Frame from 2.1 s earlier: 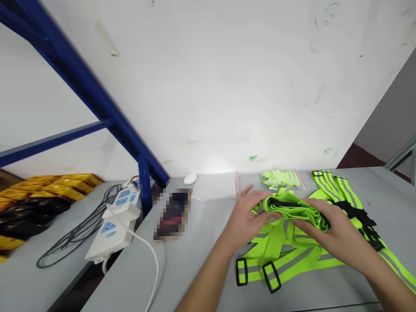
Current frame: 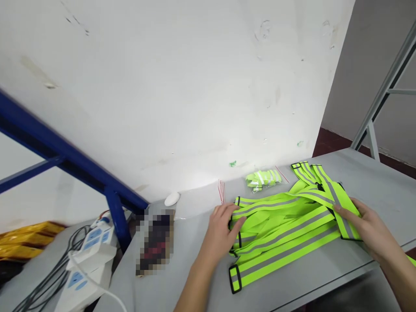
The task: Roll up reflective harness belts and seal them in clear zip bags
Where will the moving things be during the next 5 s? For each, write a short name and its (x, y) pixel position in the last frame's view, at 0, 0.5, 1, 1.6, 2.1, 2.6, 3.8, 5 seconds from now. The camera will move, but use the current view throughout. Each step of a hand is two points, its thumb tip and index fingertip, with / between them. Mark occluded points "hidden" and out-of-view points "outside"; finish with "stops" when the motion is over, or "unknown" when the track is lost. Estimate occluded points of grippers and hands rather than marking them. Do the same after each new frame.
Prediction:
neon green reflective harness belt: (302, 211) (303, 204) (317, 195) (310, 202) (307, 194) (300, 192) (312, 191) (284, 168)
left hand: (241, 215)/(240, 208) (234, 214)/(238, 218) (281, 214)/(280, 190) (319, 217)/(320, 192) (307, 201)/(303, 193) (302, 194)/(299, 186) (302, 208)/(302, 208) (284, 160)/(281, 164)
right hand: (333, 204)/(331, 198) (332, 202)/(336, 192) (326, 203)/(325, 189) (326, 212)/(312, 193) (327, 200)/(337, 196) (317, 204)/(312, 189) (320, 190)/(324, 183) (302, 181)/(289, 167)

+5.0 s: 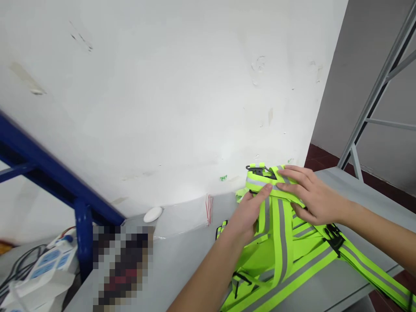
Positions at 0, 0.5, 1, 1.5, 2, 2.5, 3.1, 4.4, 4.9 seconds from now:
neon green reflective harness belt: (273, 191) (275, 187) (273, 178) (282, 170) (279, 174) (275, 195) (248, 220) stops
left hand: (273, 183)/(271, 185) (282, 192)/(281, 182) (275, 203)/(281, 195) (255, 179)/(255, 187) (234, 185)/(267, 186) (290, 204)/(288, 191) (252, 207)/(251, 197) (254, 238)/(246, 234) (253, 221)/(252, 218)
right hand: (290, 205)/(278, 191) (279, 191)/(277, 192) (288, 174)/(273, 168) (288, 167)/(287, 168) (284, 172)/(283, 172) (302, 185)/(276, 172) (269, 223)/(246, 206) (266, 220)/(250, 216) (265, 226)/(255, 202)

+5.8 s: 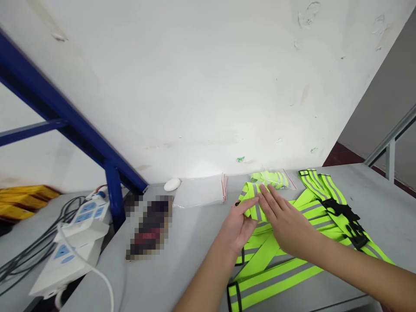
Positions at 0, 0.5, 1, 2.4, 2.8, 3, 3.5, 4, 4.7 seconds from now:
neon green reflective harness belt: (257, 201) (258, 194) (261, 194) (293, 182) (279, 190) (279, 190) (275, 192) (277, 192) (276, 188)
clear zip bag with red seal: (201, 191) (201, 191) (201, 191) (253, 181) (249, 180) (249, 179) (245, 185) (252, 174) (251, 170)
left hand: (258, 198)/(255, 193) (259, 196)/(257, 185) (262, 196)/(258, 185) (256, 208)/(259, 206) (251, 197)/(254, 203) (252, 199)/(256, 202) (252, 197)/(253, 203) (265, 204)/(268, 207) (265, 194)/(257, 198)
right hand: (274, 220)/(257, 194) (254, 196)/(266, 175) (261, 195)/(257, 182) (287, 182)/(293, 176) (275, 192)/(276, 184) (275, 191)/(277, 183) (272, 192)/(273, 185) (273, 190)/(274, 186) (278, 188)/(278, 183)

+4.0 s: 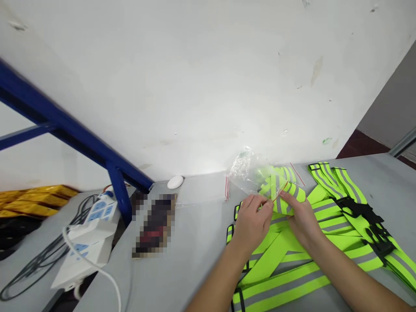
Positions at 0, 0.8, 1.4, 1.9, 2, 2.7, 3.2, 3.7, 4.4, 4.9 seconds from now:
neon green reflective harness belt: (283, 192) (283, 188) (267, 188) (265, 188) (266, 189) (249, 190) (249, 196) (279, 202) (272, 225) (272, 229)
clear zip bag with red seal: (254, 173) (252, 169) (249, 179) (259, 182) (262, 184) (253, 191) (251, 198) (278, 211) (274, 222) (273, 226)
left hand: (269, 206)/(273, 209) (270, 195)/(261, 198) (279, 202)/(275, 193) (271, 203)/(271, 193) (277, 209)/(276, 197) (273, 200)/(273, 195) (281, 205)/(284, 209) (251, 188)/(259, 192) (270, 199)/(267, 192) (265, 196)/(259, 188)
right hand: (279, 191)/(280, 185) (284, 189)/(285, 181) (280, 200)/(269, 193) (281, 203)/(284, 182) (280, 205)/(282, 182) (281, 192)/(274, 184) (267, 195)/(274, 203) (301, 170)/(296, 174) (277, 185)/(275, 187) (280, 188)/(286, 200)

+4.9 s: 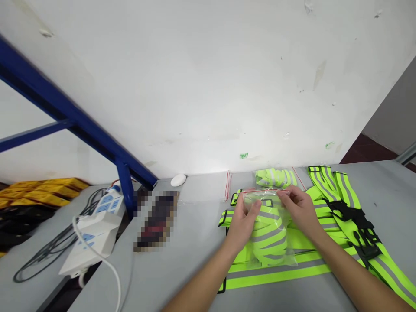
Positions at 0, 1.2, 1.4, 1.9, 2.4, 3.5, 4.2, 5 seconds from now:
left hand: (263, 199)/(258, 191) (267, 206)/(266, 196) (266, 204)/(265, 195) (255, 196)/(259, 197) (255, 196)/(259, 196) (257, 197)/(257, 202) (266, 202)/(265, 204) (254, 196)/(261, 197)
right hand: (279, 192)/(285, 204) (281, 199)/(297, 203) (287, 193)/(296, 197) (286, 195)/(286, 200) (283, 195)/(283, 200) (276, 200)/(281, 207) (270, 204)/(272, 209) (273, 202)/(274, 205)

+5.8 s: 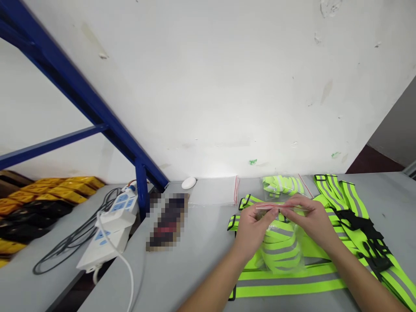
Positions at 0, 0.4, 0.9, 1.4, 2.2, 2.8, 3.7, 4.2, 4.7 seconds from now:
neon green reflective harness belt: (281, 244) (281, 241) (284, 198) (286, 178) (283, 178) (286, 173) stops
clear zip bag with red seal: (281, 240) (281, 238) (288, 196) (289, 181) (284, 179) (287, 174) stops
left hand: (278, 208)/(280, 208) (277, 208)/(279, 206) (288, 226)/(276, 191) (269, 191)/(286, 180) (286, 184)/(283, 171) (284, 179)/(282, 168) (322, 262)/(322, 250) (330, 273)/(329, 258) (350, 255)/(351, 237)
right hand: (282, 209)/(282, 211) (283, 210)/(284, 215) (307, 185)/(305, 189) (308, 176)/(310, 178) (286, 185)/(286, 171) (291, 179)/(294, 167) (409, 300)/(396, 268) (386, 265)/(389, 246) (379, 259)/(391, 252)

